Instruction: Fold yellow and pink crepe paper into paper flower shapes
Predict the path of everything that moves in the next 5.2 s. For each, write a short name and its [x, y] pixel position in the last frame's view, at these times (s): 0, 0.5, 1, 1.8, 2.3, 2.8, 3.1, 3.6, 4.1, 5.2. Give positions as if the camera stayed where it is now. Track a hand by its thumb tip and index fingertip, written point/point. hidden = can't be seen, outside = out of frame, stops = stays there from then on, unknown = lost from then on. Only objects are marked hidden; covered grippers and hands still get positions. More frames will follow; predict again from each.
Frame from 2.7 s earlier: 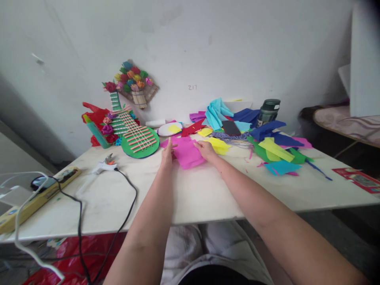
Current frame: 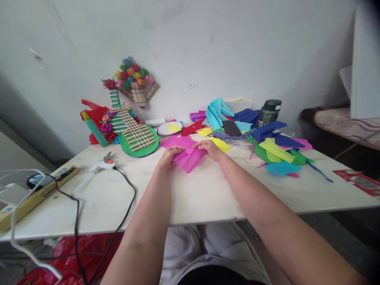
pink crepe paper piece: [189, 160] [189, 159] [189, 159] [190, 163] [189, 164] [190, 162] [190, 161] [191, 163] [190, 152] [191, 154]
right hand: [199, 147]/[194, 148] [193, 149]/[192, 145] stops

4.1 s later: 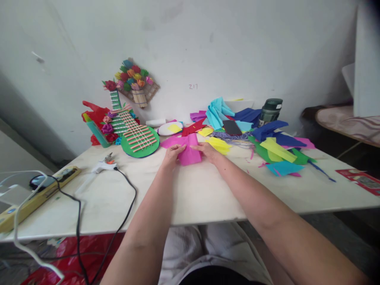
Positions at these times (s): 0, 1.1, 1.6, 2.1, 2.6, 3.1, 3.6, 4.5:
left hand: [187, 146]/[183, 150] [188, 145]/[185, 149] [187, 143]/[185, 148] [179, 139]/[183, 146] [188, 145]/[184, 154] [188, 152]/[181, 157] stops

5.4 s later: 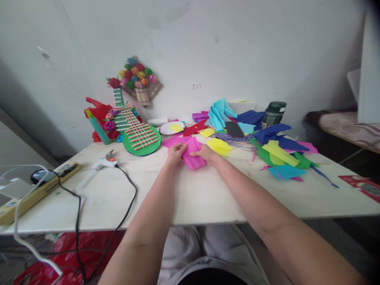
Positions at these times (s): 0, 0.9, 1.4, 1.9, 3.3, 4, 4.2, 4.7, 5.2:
right hand: [188, 154]/[190, 151] [191, 148]/[194, 151] [191, 148]/[195, 151] [191, 147]/[194, 151] [193, 149]/[189, 146] [195, 149]/[188, 150] [194, 149]/[188, 151] [193, 146]/[193, 148] [191, 149]/[196, 153]

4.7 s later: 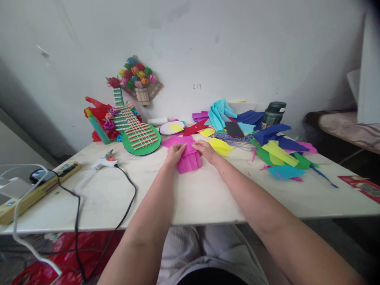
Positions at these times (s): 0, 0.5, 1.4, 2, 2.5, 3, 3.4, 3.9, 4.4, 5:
pink crepe paper piece: [189, 158] [190, 159] [192, 161] [191, 162] [192, 163] [193, 162] [192, 163] [192, 162] [192, 163] [194, 166]
left hand: [187, 145]/[183, 151] [188, 145]/[184, 152] [192, 147]/[185, 154] [191, 147]/[185, 153] [191, 145]/[185, 153] [191, 145]/[185, 152] [192, 151]/[187, 153] [191, 151]/[189, 152] [193, 154]/[187, 155] [196, 157]/[193, 157]
right hand: [192, 146]/[193, 148] [190, 149]/[196, 153] [189, 152]/[200, 153] [189, 155]/[200, 153] [189, 157]/[195, 156] unknown

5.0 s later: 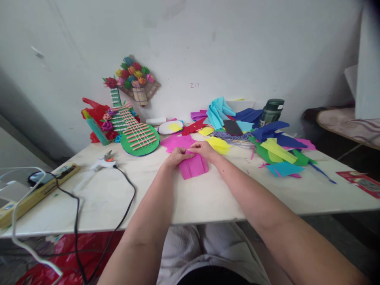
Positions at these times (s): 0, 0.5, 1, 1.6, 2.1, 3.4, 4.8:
pink crepe paper piece: [193, 165] [193, 166] [191, 156] [192, 158] [191, 147] [192, 150] [190, 151]
left hand: [195, 156]/[192, 156] [196, 157]/[193, 157] [188, 147]/[186, 149] [190, 150]/[187, 150] [185, 142]/[183, 147] [188, 143]/[185, 151] [184, 143]/[181, 148]

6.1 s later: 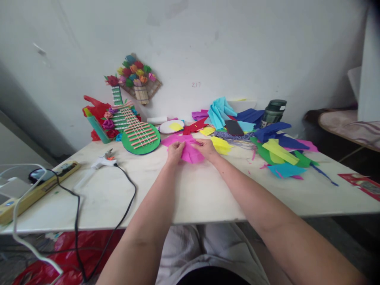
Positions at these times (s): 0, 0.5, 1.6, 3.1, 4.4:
left hand: [185, 142]/[182, 148] [187, 142]/[184, 147] [187, 144]/[183, 147] [192, 146]/[187, 149] [196, 151]/[190, 154]
right hand: [191, 145]/[189, 141] [192, 146]/[186, 142] [195, 150]/[186, 147] [194, 144]/[197, 150] [193, 144]/[193, 146]

